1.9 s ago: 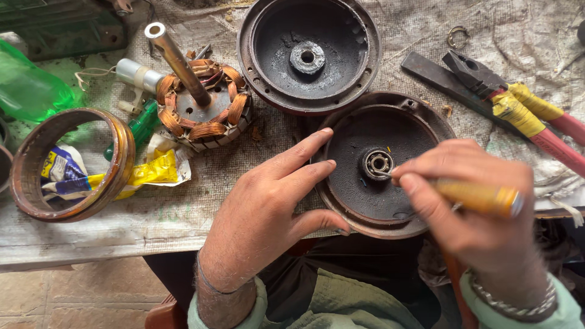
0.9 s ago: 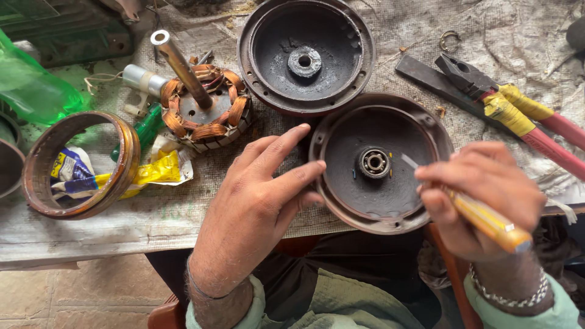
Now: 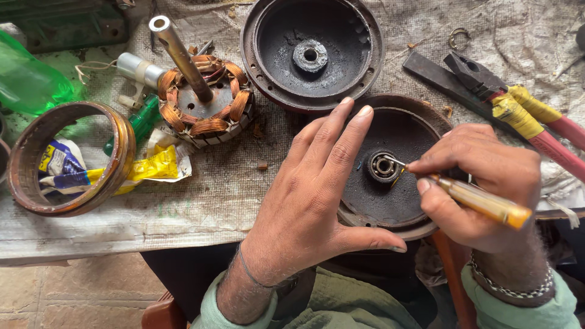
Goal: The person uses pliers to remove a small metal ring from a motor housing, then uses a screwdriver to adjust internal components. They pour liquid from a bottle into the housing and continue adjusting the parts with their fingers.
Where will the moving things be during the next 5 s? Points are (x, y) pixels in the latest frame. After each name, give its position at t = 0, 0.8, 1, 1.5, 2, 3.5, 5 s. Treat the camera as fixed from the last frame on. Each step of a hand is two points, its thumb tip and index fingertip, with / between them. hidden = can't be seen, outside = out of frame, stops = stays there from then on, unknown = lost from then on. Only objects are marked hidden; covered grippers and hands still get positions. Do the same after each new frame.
yellow-handled screwdriver: (466, 195) (510, 197) (513, 196) (526, 199) (544, 190) (485, 183) (470, 184)
round motor housing with ball bearing: (388, 167) (396, 170) (396, 169) (406, 170) (407, 168) (393, 165) (393, 167)
left hand: (405, 254)/(359, 112) (423, 268)/(376, 173) (427, 264)/(388, 167) (455, 284)/(395, 166) (510, 269)/(391, 171) (430, 252)/(383, 168) (418, 254)/(382, 185)
right hand: (424, 187)/(421, 166) (472, 177)/(457, 161) (475, 177)/(460, 156) (486, 173)/(469, 164) (512, 164)/(487, 152) (427, 170)/(428, 161) (411, 182)/(413, 173)

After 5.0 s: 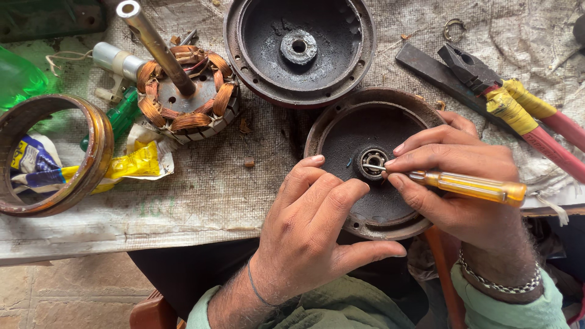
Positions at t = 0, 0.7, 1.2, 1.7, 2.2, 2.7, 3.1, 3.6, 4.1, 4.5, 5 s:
yellow-handled screwdriver: (454, 183) (471, 181) (474, 188) (473, 182) (474, 187) (471, 196) (476, 198) (467, 191) (479, 193) (473, 201) (472, 175)
left hand: (399, 255)/(364, 184) (398, 258)/(363, 188) (398, 258)/(364, 191) (396, 260)/(363, 193) (398, 260)/(361, 195) (399, 324)/(375, 319) (489, 294)/(461, 295) (501, 296)/(478, 286) (492, 322)/(470, 303) (387, 241)/(347, 163) (373, 263)/(324, 131)
right hand: (395, 180)/(397, 171) (412, 177)/(412, 171) (410, 169)/(411, 165) (413, 169)/(414, 168) (414, 174)/(416, 170) (414, 179)/(419, 177) (415, 178)/(421, 178) (410, 175)/(414, 172) (419, 177)/(422, 171) (409, 182)/(415, 168) (405, 170)/(407, 157)

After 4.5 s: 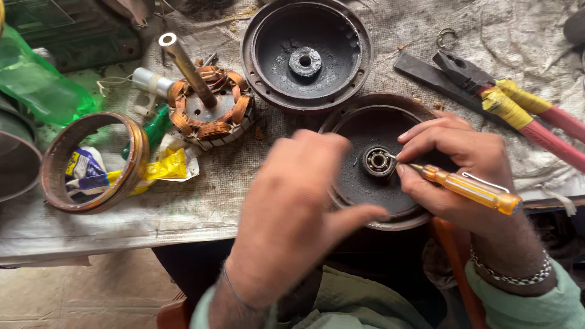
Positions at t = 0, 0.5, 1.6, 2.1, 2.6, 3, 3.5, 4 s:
yellow-handled screwdriver: (459, 185) (455, 161) (433, 120) (440, 124) (443, 124) (443, 125) (446, 132) (447, 132)
left hand: (381, 218)/(345, 153) (372, 240)/(325, 128) stops
right hand: (403, 172)/(407, 159) (399, 161)/(399, 149) (382, 149)/(386, 134) (385, 147)/(389, 137) (383, 148)/(389, 140) (383, 147)/(390, 139) stops

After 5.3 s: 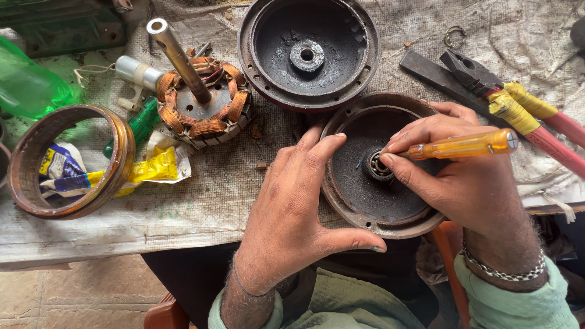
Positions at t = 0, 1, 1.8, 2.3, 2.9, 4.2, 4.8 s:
yellow-handled screwdriver: (452, 147) (411, 115) (443, 156) (453, 109) (423, 101) (433, 146) (452, 113)
left hand: (383, 252)/(338, 134) (380, 256)/(335, 137) (379, 256)/(332, 134) (377, 260)/(331, 136) (377, 258)/(330, 136) (375, 245)/(331, 167) (376, 253)/(331, 171)
right hand: (389, 161)/(399, 155) (376, 159)/(389, 147) (384, 176)/(394, 160) (407, 151)/(441, 73) (391, 135)/(433, 61) (391, 153)/(439, 114) (403, 137)/(473, 75)

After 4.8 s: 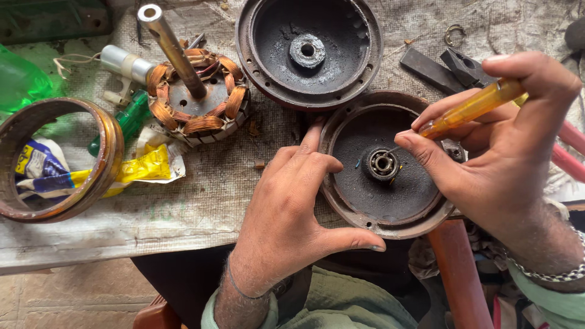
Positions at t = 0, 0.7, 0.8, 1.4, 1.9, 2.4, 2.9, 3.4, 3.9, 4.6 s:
yellow-handled screwdriver: (462, 111) (444, 125) (448, 134) (454, 106) (426, 111) (436, 135) (441, 143) (480, 126) (465, 111) (433, 160)
left hand: (381, 252)/(335, 169) (381, 245)/(334, 166) (381, 245)/(333, 166) (380, 251)/(333, 169) (381, 249)/(334, 169) (383, 245)/(335, 172) (384, 257)/(335, 181) stops
right hand: (409, 135)/(487, 73) (406, 147)/(465, 93) (407, 151)/(464, 107) (411, 131)/(473, 68) (390, 132)/(436, 59) (405, 148)/(461, 112) (404, 148)/(462, 106) (423, 138)/(520, 82) (413, 134)/(501, 69) (396, 168)/(434, 136)

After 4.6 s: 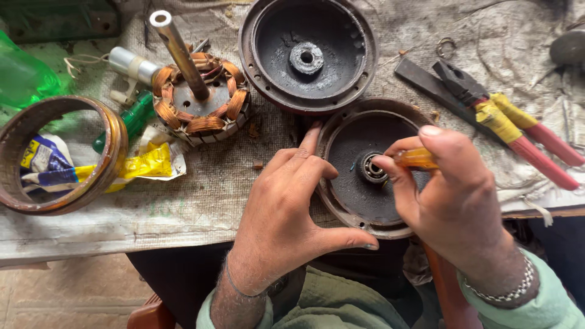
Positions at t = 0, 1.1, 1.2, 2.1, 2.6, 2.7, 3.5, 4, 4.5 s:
yellow-handled screwdriver: (416, 160) (456, 167) (451, 171) (401, 164) (419, 173) (423, 174) (457, 190) (423, 199) (441, 175)
right hand: (383, 168)/(414, 136) (442, 175)/(467, 152) (440, 186)/(445, 158) (410, 179)/(457, 174) (439, 205)/(461, 192) (456, 212)/(465, 200) (446, 199)/(443, 171) (433, 223)/(439, 196) (414, 186)/(421, 165)

